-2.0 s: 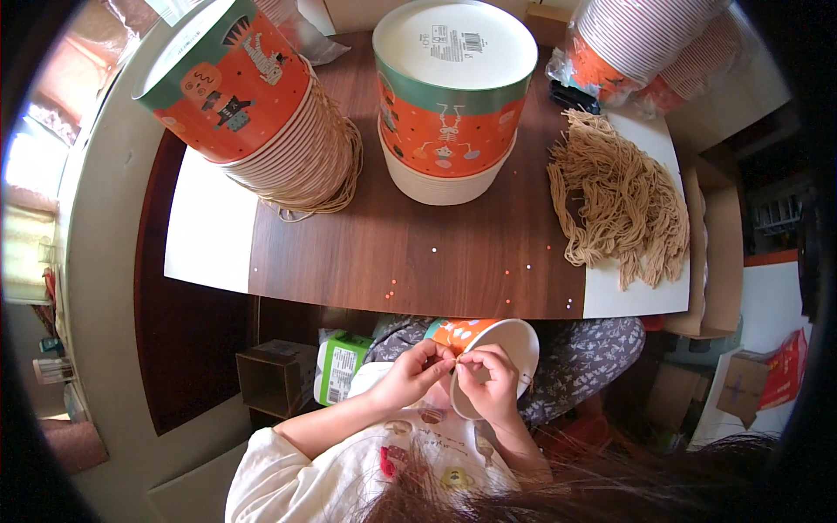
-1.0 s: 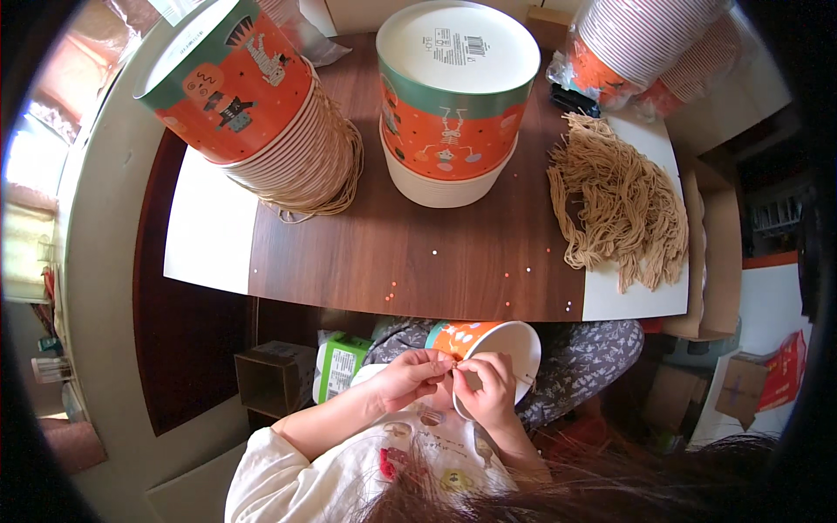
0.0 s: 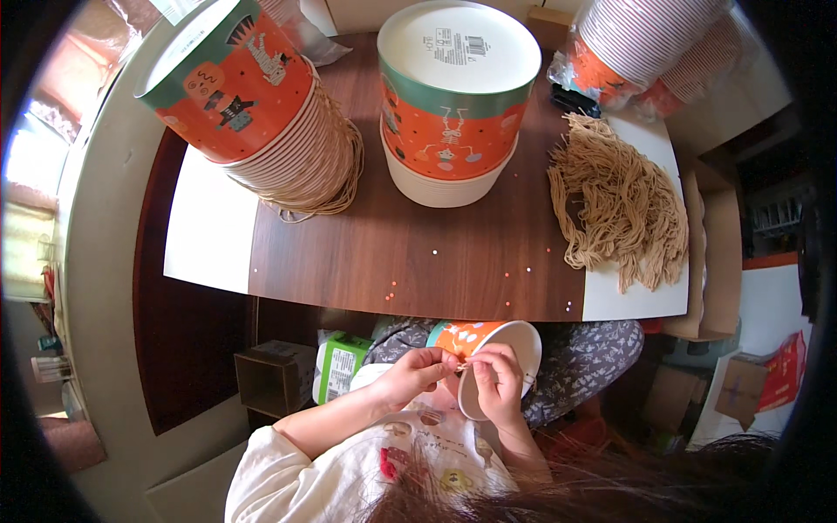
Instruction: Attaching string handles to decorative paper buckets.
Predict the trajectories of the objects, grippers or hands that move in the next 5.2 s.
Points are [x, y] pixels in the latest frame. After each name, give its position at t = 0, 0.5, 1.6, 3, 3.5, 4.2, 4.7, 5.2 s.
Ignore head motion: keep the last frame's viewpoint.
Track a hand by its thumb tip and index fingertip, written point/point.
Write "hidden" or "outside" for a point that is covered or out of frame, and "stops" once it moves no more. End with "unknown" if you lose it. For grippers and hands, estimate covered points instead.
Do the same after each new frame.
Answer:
left hand: [455, 361]/[457, 365] [456, 360]/[462, 364] [476, 369]/[473, 359] [462, 367]/[469, 360] [464, 369]/[468, 360] [455, 371]/[455, 359] [455, 371]/[458, 364] [455, 373]/[457, 366]
right hand: [465, 368]/[471, 361] [466, 372]/[474, 362] [483, 362]/[483, 359] [480, 364]/[477, 356] [469, 372]/[475, 357] stops

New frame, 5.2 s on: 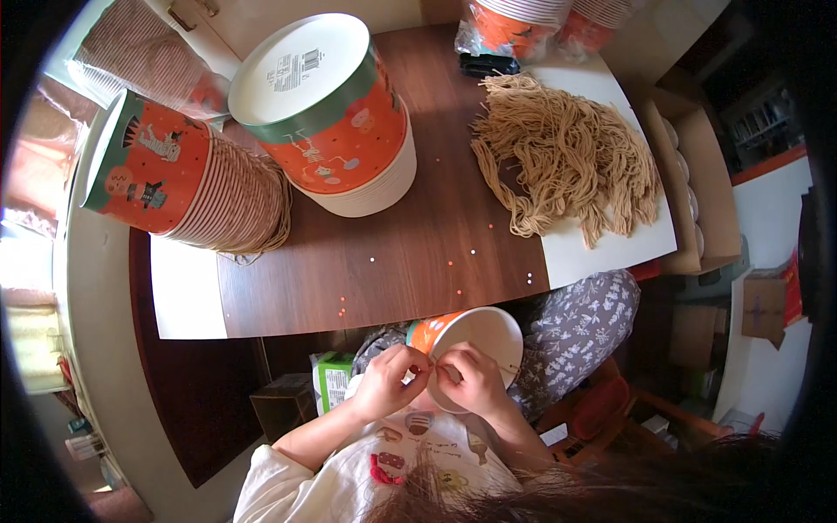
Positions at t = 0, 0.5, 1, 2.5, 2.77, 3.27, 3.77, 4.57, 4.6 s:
tan string handle: [434, 365] [442, 363] [447, 364] stops
left hand: [425, 373]/[423, 367] [431, 369]/[432, 361] [434, 368]/[435, 360] [434, 364]/[436, 358] [434, 366]/[434, 360] [437, 366]/[436, 359] stops
right hand: [439, 369]/[444, 363] [446, 367]/[450, 361] [449, 369]/[455, 360] [460, 361]/[463, 358] [459, 366]/[462, 359] [459, 364]/[461, 359] [451, 366]/[454, 357] [454, 358]/[462, 357] [454, 358]/[462, 357]

